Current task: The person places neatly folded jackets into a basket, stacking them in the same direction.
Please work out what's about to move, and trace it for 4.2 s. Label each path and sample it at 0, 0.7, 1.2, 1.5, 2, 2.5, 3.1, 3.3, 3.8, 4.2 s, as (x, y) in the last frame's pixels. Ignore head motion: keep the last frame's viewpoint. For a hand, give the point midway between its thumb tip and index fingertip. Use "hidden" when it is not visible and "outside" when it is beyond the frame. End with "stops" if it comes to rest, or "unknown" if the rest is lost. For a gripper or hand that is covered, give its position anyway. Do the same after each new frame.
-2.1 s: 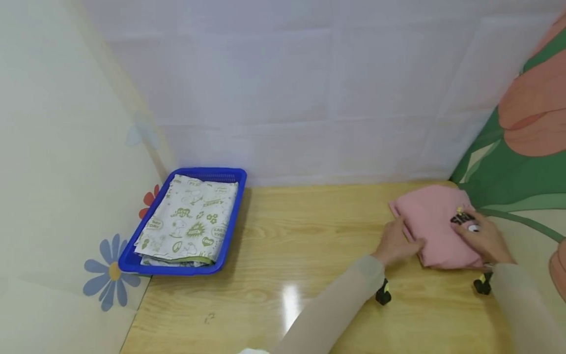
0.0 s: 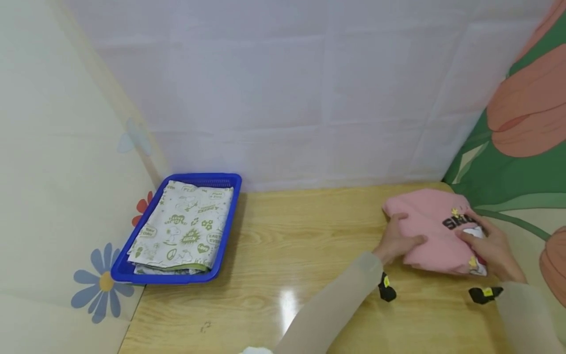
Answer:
folded pink Snoopy jacket: (433, 230) (426, 222) (414, 215) (403, 212) (389, 208) (369, 201) (346, 199) (340, 196) (309, 191) (283, 189)
left hand: (408, 226) (394, 214) (381, 207) (371, 204) (356, 199) (332, 190) (308, 188) (301, 185) (269, 179) (245, 177)
right hand: (454, 217) (448, 212) (435, 205) (422, 203) (410, 200) (392, 192) (369, 188) (363, 185) (332, 180) (308, 179)

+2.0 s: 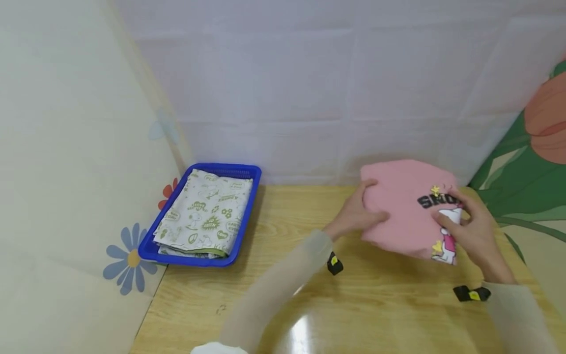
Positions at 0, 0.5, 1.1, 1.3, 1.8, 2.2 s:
folded pink Snoopy jacket: (409, 208) (389, 200) (365, 196) (359, 193) (327, 186) (301, 182)
left hand: (375, 198) (351, 187) (326, 183) (319, 180) (288, 173) (265, 170)
right hand: (433, 202) (414, 193) (390, 187) (383, 184) (352, 177) (327, 174)

